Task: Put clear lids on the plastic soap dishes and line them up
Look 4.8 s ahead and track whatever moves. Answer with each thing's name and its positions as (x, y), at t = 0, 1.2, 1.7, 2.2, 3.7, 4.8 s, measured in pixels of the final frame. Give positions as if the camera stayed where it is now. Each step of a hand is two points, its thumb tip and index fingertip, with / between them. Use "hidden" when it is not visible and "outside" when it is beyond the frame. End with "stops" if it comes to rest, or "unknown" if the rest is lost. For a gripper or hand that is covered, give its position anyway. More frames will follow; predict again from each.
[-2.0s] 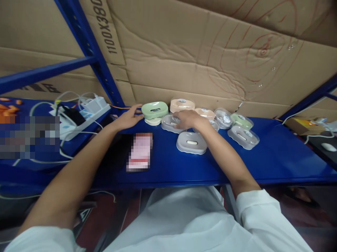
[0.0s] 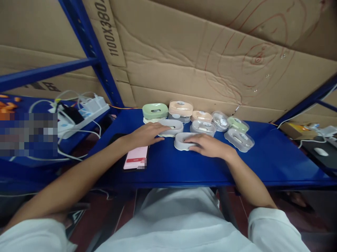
gray soap dish: (170, 127) (171, 119) stops
gray soap dish: (189, 141) (176, 132) stops
gray soap dish: (203, 127) (203, 127) (203, 127) (200, 131) stops
clear plastic lid: (203, 125) (199, 128) (214, 118) (216, 127) stops
clear plastic lid: (181, 106) (181, 106) (181, 106) (181, 106) (195, 104) hidden
left hand: (165, 138)/(171, 130) (167, 136)/(167, 134) (165, 137)/(167, 135) stops
right hand: (189, 149)/(182, 144) (193, 131)/(190, 126) (205, 123)/(202, 121) (201, 133)/(198, 129) (193, 108)/(188, 105) (185, 114)/(185, 112)

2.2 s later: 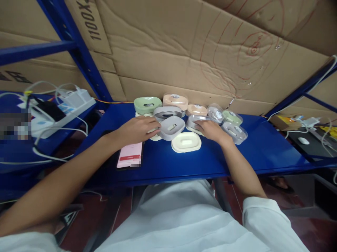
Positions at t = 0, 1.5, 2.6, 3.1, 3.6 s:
peach soap dish: (175, 102) (175, 102) (177, 102) (190, 97) (198, 98)
cream soap dish base: hidden hidden hidden (185, 108) (189, 116)
clear plastic lid: (175, 99) (190, 97) hidden hidden hidden
right hand: (196, 127)/(193, 123) (188, 101)/(183, 98) (180, 108)/(180, 106) (192, 96)/(196, 104) (175, 106)/(171, 104)

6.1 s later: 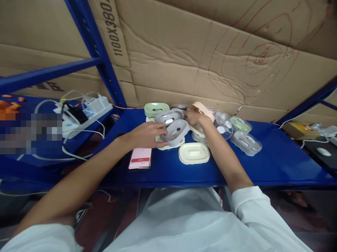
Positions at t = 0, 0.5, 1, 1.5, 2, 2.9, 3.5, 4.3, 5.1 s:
green soap dish: (157, 109) (157, 109) (157, 109) (157, 109) (140, 111) (154, 109) stops
gray soap dish: (170, 117) (173, 115) (173, 116) (162, 116) (161, 120) stops
peach soap dish: (203, 111) (208, 117) (209, 114) (194, 102) (186, 105) (184, 111) stops
gray soap dish: (181, 109) (174, 109) stops
left hand: (167, 143)/(165, 136) (167, 134)/(170, 129) (170, 141)/(167, 136) (169, 140)/(166, 137) (142, 106)/(137, 106) (149, 112)/(151, 107) (152, 115)/(156, 112) (155, 121)/(158, 113) (156, 122)/(158, 113)
right hand: (183, 119)/(184, 119) (198, 98)/(193, 93) (213, 116)/(214, 114) (199, 104)/(198, 98) (192, 110)/(191, 104) (200, 111)/(198, 105) (207, 113)/(211, 110) (205, 120)/(199, 112) (203, 122)/(200, 122)

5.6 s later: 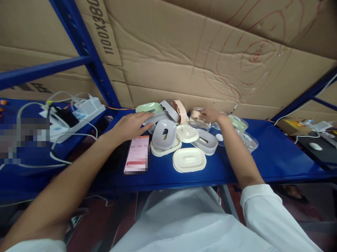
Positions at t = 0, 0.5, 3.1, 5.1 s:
gray soap dish: (218, 122) (218, 122) (218, 121) (193, 109)
right hand: (198, 116)/(198, 119) (201, 113)/(196, 113) (211, 116)/(215, 112) (197, 109)/(194, 104)

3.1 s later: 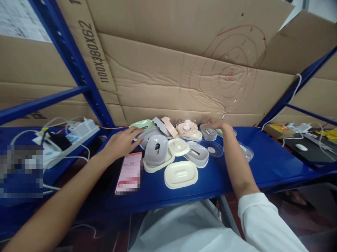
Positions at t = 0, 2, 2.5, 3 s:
gray soap dish: (209, 132) (183, 122) (187, 124) (187, 124)
clear plastic lid: (227, 131) (227, 131) (224, 126) (221, 121)
right hand: (202, 127)/(205, 124) (186, 123)/(184, 119) unknown

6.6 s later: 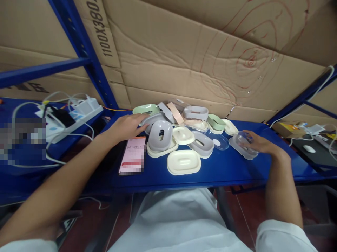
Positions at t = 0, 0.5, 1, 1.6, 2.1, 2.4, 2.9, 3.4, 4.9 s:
gray soap dish: (202, 143) (202, 143) (202, 143) (202, 143) (202, 143) (202, 143) (200, 145) (211, 134) (229, 118)
gray soap dish: (244, 146) (244, 146) (238, 144) (234, 115) (217, 113) stops
clear plastic lid: (220, 142) (220, 142) (220, 142) (220, 142) (220, 142) (220, 142) (220, 142) (220, 142) (201, 134)
clear plastic lid: (245, 141) (216, 116) hidden hidden hidden hidden hidden hidden hidden
right hand: (238, 142)/(242, 130) (210, 113)/(217, 110) (237, 147)/(238, 140) (238, 119)/(238, 118) (227, 117)/(223, 111) (228, 114)/(223, 110) (197, 152)/(196, 146) (215, 132)/(214, 132) (211, 145)/(205, 140)

